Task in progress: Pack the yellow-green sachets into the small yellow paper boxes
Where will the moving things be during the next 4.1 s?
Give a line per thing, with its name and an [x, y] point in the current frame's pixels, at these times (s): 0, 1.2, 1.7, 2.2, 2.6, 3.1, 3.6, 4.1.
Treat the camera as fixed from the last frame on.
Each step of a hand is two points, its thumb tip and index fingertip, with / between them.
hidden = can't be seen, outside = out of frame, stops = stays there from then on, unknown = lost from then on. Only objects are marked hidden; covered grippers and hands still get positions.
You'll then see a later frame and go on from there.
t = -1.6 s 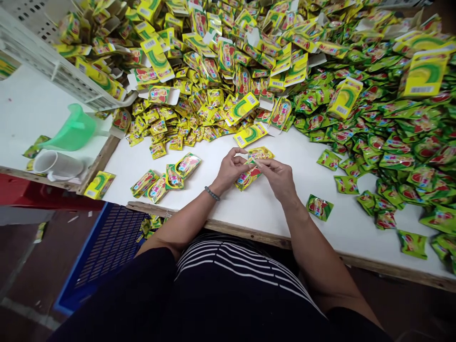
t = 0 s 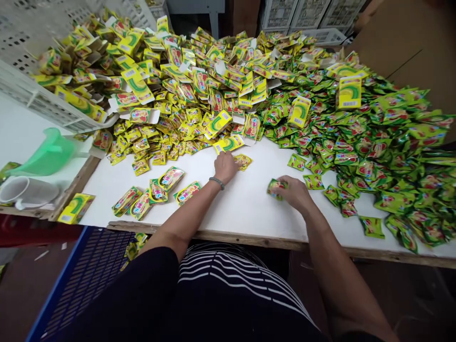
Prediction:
small yellow paper box: [228, 144] [232, 141] [241, 174] [242, 176] [243, 178] [240, 179] stops
green sachet: [276, 188] [267, 157] [270, 154] [266, 161] [257, 162] [253, 164] [251, 169] hidden
left hand: [240, 164]/[230, 156] [230, 151]/[227, 140] [249, 171]/[242, 164] [247, 169]/[240, 167] [248, 172]/[243, 168] [246, 173]/[242, 168] [249, 179]/[246, 170] [246, 171]/[240, 165]
right hand: [271, 187]/[275, 185] [265, 153]/[268, 156] [268, 151]/[270, 152] [261, 158]/[265, 160] [253, 159]/[254, 164] [248, 164]/[251, 169] [246, 173]/[247, 174] [244, 167]/[239, 175]

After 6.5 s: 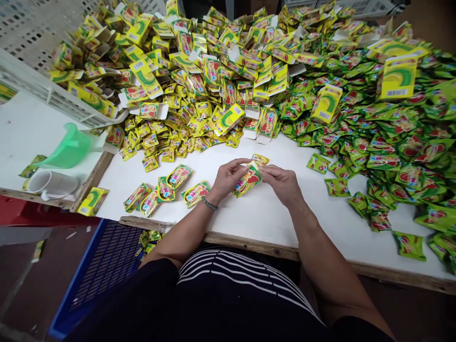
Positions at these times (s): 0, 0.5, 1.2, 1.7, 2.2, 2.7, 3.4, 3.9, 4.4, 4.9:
small yellow paper box: [247, 180] [249, 182] [247, 181] [247, 183] stops
left hand: [252, 169]/[253, 162] [255, 171]/[256, 164] [253, 170]/[253, 163] [254, 170]/[255, 164] [256, 173]/[258, 167] [256, 173]/[257, 169] [258, 179]/[255, 169] [255, 174]/[251, 162] [260, 183]/[260, 176] [257, 176]/[253, 167]

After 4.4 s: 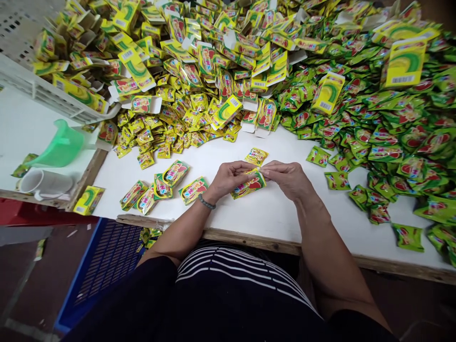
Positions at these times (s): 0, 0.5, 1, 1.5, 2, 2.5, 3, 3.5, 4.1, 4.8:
small yellow paper box: [249, 184] [247, 181] [249, 183] [260, 184] [252, 185] [252, 181] [251, 181] [247, 182] [245, 171] [193, 188]
green sachet: [318, 157] [318, 157] [318, 157] [318, 157] [318, 157] [318, 157] [318, 157] [318, 157] [318, 157] [308, 155]
left hand: [258, 178]/[258, 171] [255, 172]/[251, 162] [257, 176]/[252, 167] [260, 178]/[252, 166] [258, 177]/[251, 166] [257, 172]/[250, 162] [255, 175]/[253, 169] [256, 174]/[254, 171] [247, 162]/[244, 160] [198, 174]/[194, 172]
right hand: [261, 172]/[260, 170] [259, 172]/[256, 168] [254, 174]/[255, 165] [258, 170]/[259, 169] [255, 173]/[257, 167] [256, 168]/[256, 163] [261, 172]/[259, 168] [261, 176]/[261, 171] [252, 170]/[251, 160] [302, 156]/[298, 152]

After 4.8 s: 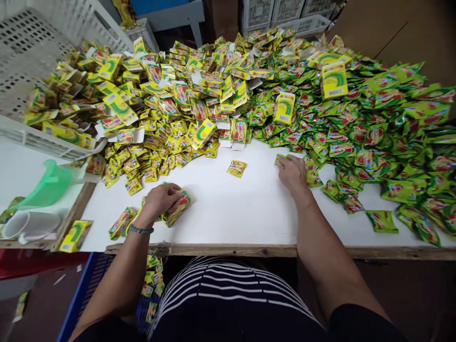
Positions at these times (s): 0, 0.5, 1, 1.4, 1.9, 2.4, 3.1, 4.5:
small yellow paper box: [239, 132] [239, 132] [239, 132] [239, 132] [239, 132] [236, 142] [231, 155] [220, 197]
yellow sachet: [237, 168] [243, 173] [249, 188] [244, 182] hidden hidden hidden hidden
green sachet: [282, 161] [261, 175] [261, 173] [249, 178] [260, 166] [269, 162] hidden [260, 173]
left hand: [185, 193]/[182, 191] [241, 166]/[235, 160] [248, 186]/[241, 181] [247, 180]/[246, 176] [246, 133]/[234, 133] [242, 143]/[253, 129] [233, 149]/[237, 149] [213, 180]/[203, 179]
right hand: [278, 163]/[275, 160] [258, 174]/[260, 171] [257, 169]/[259, 168] [246, 175]/[251, 171] [256, 163]/[257, 166] [266, 158]/[267, 161] unknown

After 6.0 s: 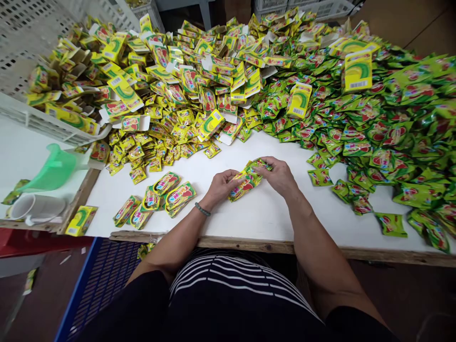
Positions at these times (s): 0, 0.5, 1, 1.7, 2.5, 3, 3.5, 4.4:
small yellow paper box: [180, 198] [180, 198] [180, 198] [180, 198] [180, 198] [180, 198] [180, 198] [172, 202]
small yellow paper box: [241, 187] [237, 183] [238, 184] [235, 186] [233, 185] [234, 186] [229, 186] [167, 189]
bunch of filled yellow boxes: [145, 201] [145, 201] [145, 201] [145, 201] [145, 201] [145, 201] [145, 201] [128, 219]
left hand: [246, 180]/[243, 178] [241, 176]/[239, 173] [244, 180]/[240, 171] [242, 178]/[236, 170] [237, 176]/[228, 167] [237, 176]/[235, 169] [235, 174]/[232, 168] [170, 217]/[167, 187]
right hand: [253, 167]/[254, 165] [251, 165]/[257, 169] [249, 167]/[251, 169] [242, 171]/[239, 172] [239, 174]/[237, 173] [245, 178]/[241, 176] [235, 180]/[232, 171] [240, 181]/[243, 177]

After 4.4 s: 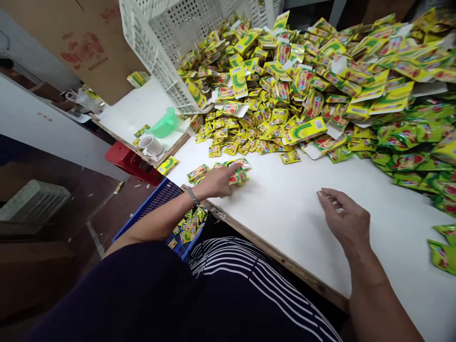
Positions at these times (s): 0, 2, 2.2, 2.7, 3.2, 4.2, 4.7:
bunch of filled yellow boxes: [203, 174] [177, 167] [181, 151] stops
bunch of yellow sachets: [267, 138] [267, 138] [242, 145] [265, 154] [267, 151] [263, 153] [263, 153]
bunch of green sachets: outside outside outside outside outside [300, 200] [300, 200]
bunch of empty yellow boxes: [335, 76] [335, 76] [335, 76] [335, 76] [335, 76] [331, 81] [304, 100]
left hand: [231, 189]/[238, 164] [159, 151]/[167, 153] [199, 144]/[197, 141] [269, 159]/[262, 144] [281, 165]/[278, 147] [301, 76]/[288, 61] [289, 130]/[289, 117]
right hand: [320, 193]/[320, 190] [176, 167]/[182, 168] [226, 142]/[233, 137] [272, 166]/[273, 154] outside [398, 43]/[408, 55] [311, 108]/[324, 98]

